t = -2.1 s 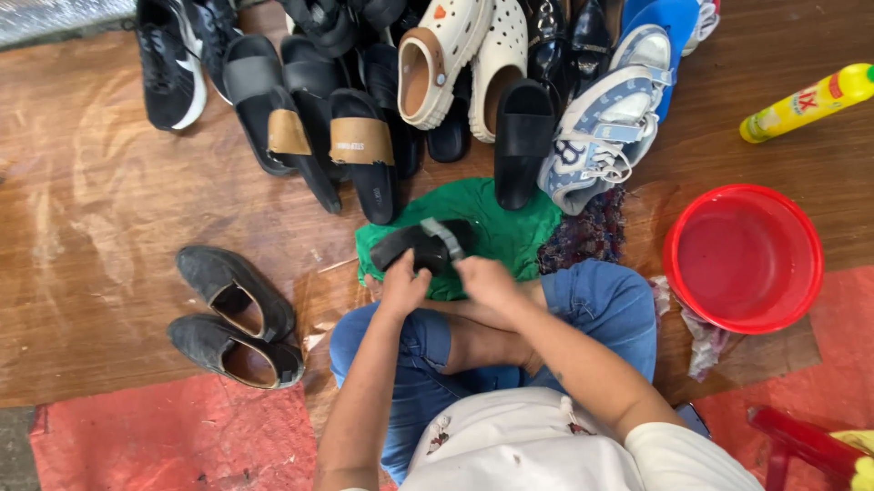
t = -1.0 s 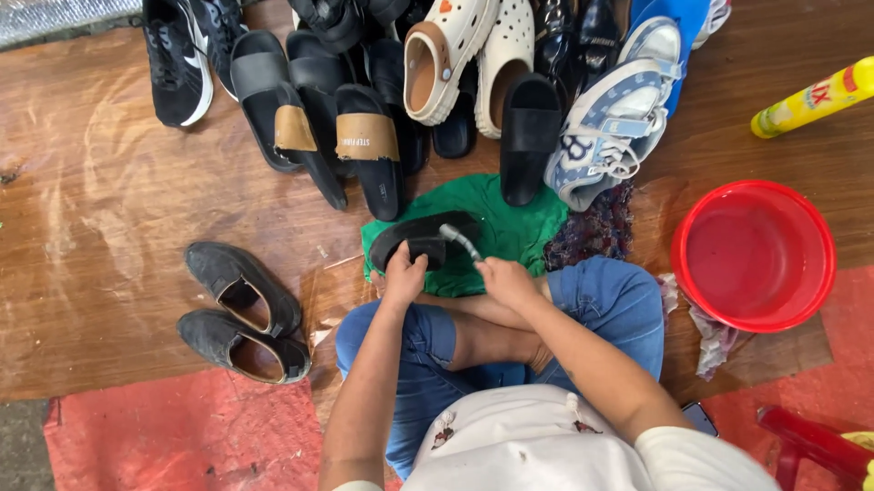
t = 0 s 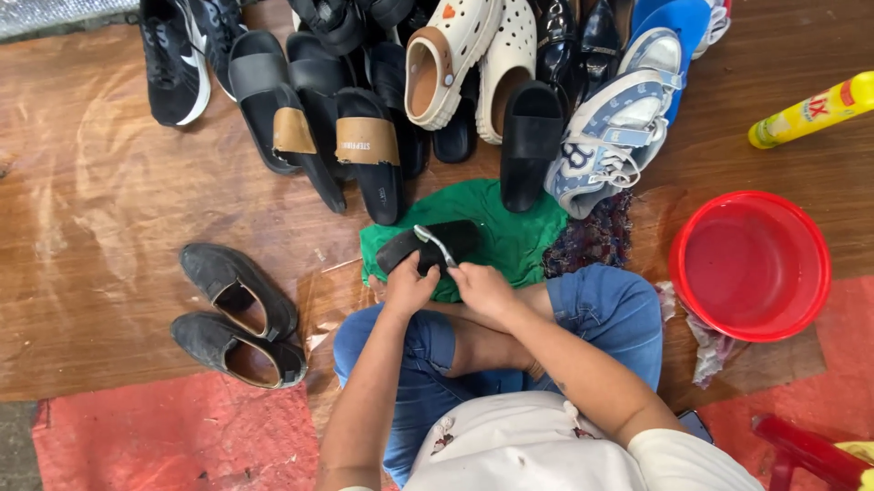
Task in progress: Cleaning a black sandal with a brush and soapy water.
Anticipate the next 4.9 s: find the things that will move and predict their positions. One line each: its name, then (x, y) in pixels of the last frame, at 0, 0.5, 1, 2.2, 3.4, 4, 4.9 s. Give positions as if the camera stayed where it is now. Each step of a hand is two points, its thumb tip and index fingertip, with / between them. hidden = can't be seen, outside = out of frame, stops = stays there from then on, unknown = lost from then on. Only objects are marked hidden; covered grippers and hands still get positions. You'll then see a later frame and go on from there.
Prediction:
black slide sandal: (427, 245) (427, 245) (431, 248) (435, 248) (428, 240) (458, 210) (451, 212)
white and grey toothbrush: (448, 258) (489, 247) (452, 263) (470, 253) (469, 249) (501, 233) (495, 231)
left hand: (437, 270)/(428, 261) (436, 271)/(427, 265) (443, 274)/(430, 268) (445, 268)/(433, 271) (451, 260)/(442, 261) (481, 236)/(478, 228) (478, 238)/(471, 233)
right hand: (454, 274)/(464, 286) (487, 260)/(494, 276) (457, 280)/(465, 295) (472, 269)/(484, 283) (471, 269)/(478, 283) (498, 247)/(494, 266) (495, 243)/(488, 266)

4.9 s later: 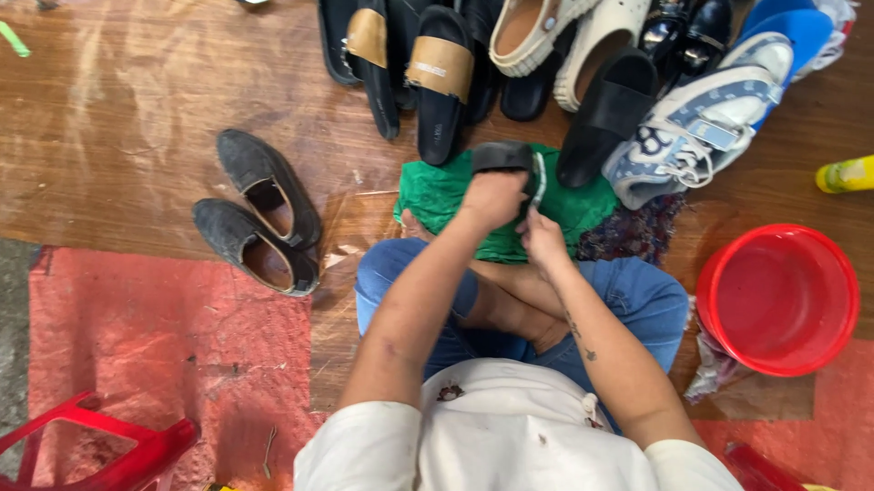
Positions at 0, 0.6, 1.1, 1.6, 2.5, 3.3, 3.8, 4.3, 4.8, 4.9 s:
black slide sandal: (503, 162) (470, 183) (480, 168) (490, 184) (493, 188) (497, 167) (480, 166) (502, 170) (516, 180) (513, 176)
white and grey toothbrush: (537, 195) (541, 211) (533, 223) (532, 198) (535, 198) (531, 202) (779, 305) (790, 313) (752, 335) (768, 338)
left hand: (522, 197)/(517, 189) (463, 203)/(441, 190) (492, 182)/(462, 188) (510, 211)/(493, 188) (512, 215)/(495, 197) (509, 201)/(488, 182) (482, 175)/(462, 172) (509, 197)/(497, 176) (511, 210)/(511, 183) (504, 207)/(502, 178)
right hand: (534, 207)/(519, 229) (533, 241)/(538, 230) (530, 239)/(529, 254) (550, 212)/(549, 202) (544, 212)/(552, 222) (542, 219)/(542, 226) (775, 323)/(773, 318) (782, 331)/(779, 333) (737, 347)/(719, 350) (758, 350)/(740, 356)

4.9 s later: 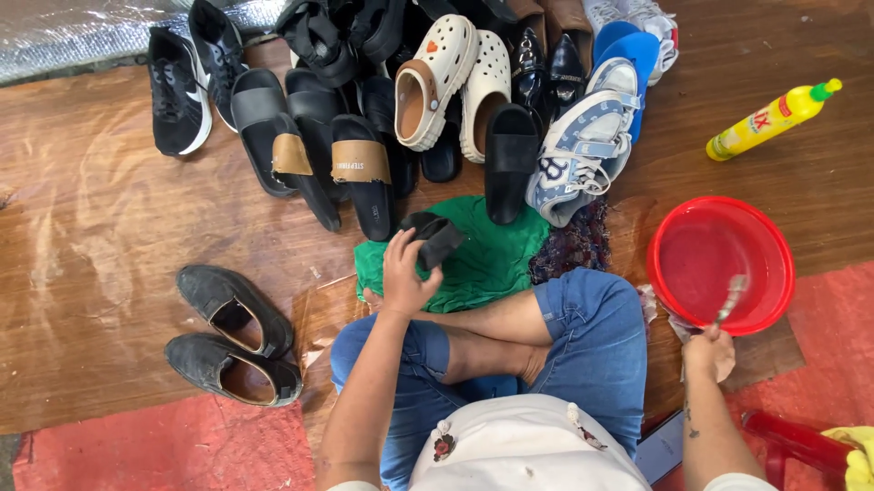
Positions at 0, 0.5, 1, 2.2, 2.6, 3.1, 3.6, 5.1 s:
black slide sandal: (433, 239) (416, 232) (419, 237) (418, 232) (411, 236) (408, 242) (402, 257) (418, 240)
white and grey toothbrush: (724, 312) (706, 321) (534, 253) (438, 265) (454, 250) (455, 253) (436, 276) (458, 257)
left hand: (435, 267)/(423, 243) (419, 257)/(402, 240) (430, 260)/(411, 247) (429, 265)/(410, 248) (425, 261)/(404, 248) (416, 267)/(398, 257) (409, 287)/(387, 269) (438, 269)/(407, 241)
right hand: (719, 326)/(709, 336) (699, 339)/(694, 343) (539, 274)/(533, 257) (448, 278)/(451, 269) (461, 265)/(465, 260) (463, 271)/(465, 273) (446, 288)/(448, 288) (468, 275)/(472, 274)

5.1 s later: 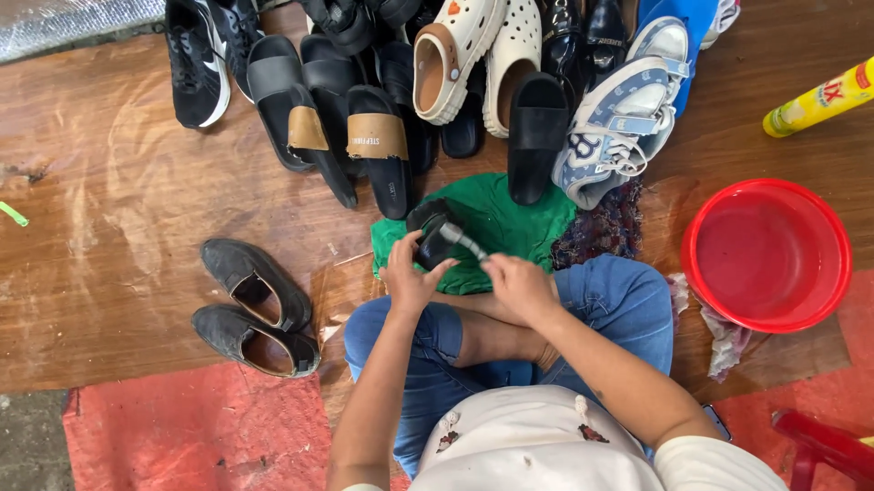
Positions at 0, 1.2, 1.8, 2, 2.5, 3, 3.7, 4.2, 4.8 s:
black slide sandal: (434, 232) (430, 227) (443, 209) (440, 215) (443, 229) (444, 229) (446, 230) (451, 224) (439, 224)
white and grey toothbrush: (477, 250) (460, 262) (489, 228) (488, 223) (471, 245) (475, 261) (474, 244) (488, 255) (495, 257)
left hand: (455, 262)/(423, 233) (449, 242)/(420, 241) (440, 246)/(428, 224) (449, 249)/(427, 229) (454, 264)/(432, 234) (452, 259)/(435, 236) (459, 264)/(439, 246) (458, 267)/(443, 235) (429, 257)/(421, 231)
right hand: (487, 268)/(490, 267) (470, 276)/(473, 268) (495, 245)/(499, 238) (497, 237)/(500, 229) (481, 256)/(485, 244) (486, 266)/(492, 257) (488, 254)/(491, 246) (496, 264)/(500, 256) (504, 264)/(507, 258)

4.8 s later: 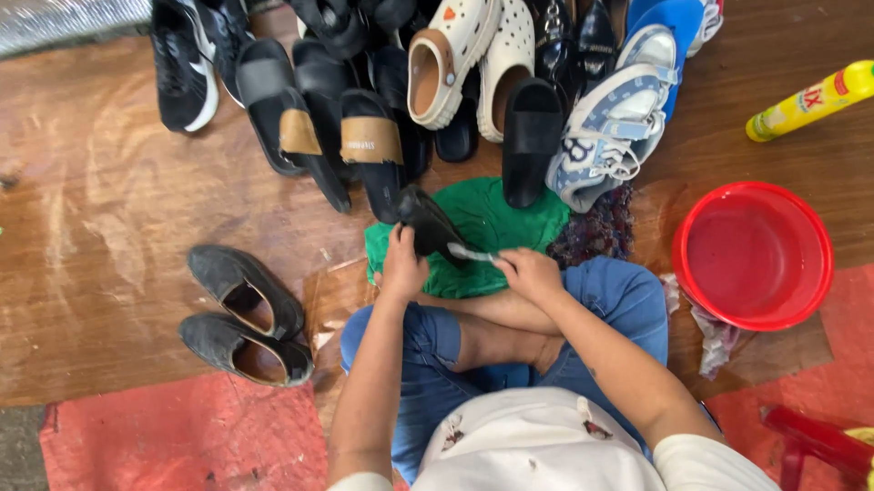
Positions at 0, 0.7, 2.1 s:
black slide sandal: (432, 225) (431, 229) (410, 243)
white and grey toothbrush: (488, 258) (723, 252) (731, 333)
left hand: (422, 258)/(413, 232) (426, 262)/(407, 226) (427, 255)/(409, 259)
right hand: (496, 264)/(500, 258) (688, 249)/(686, 258) (651, 281)/(680, 254)

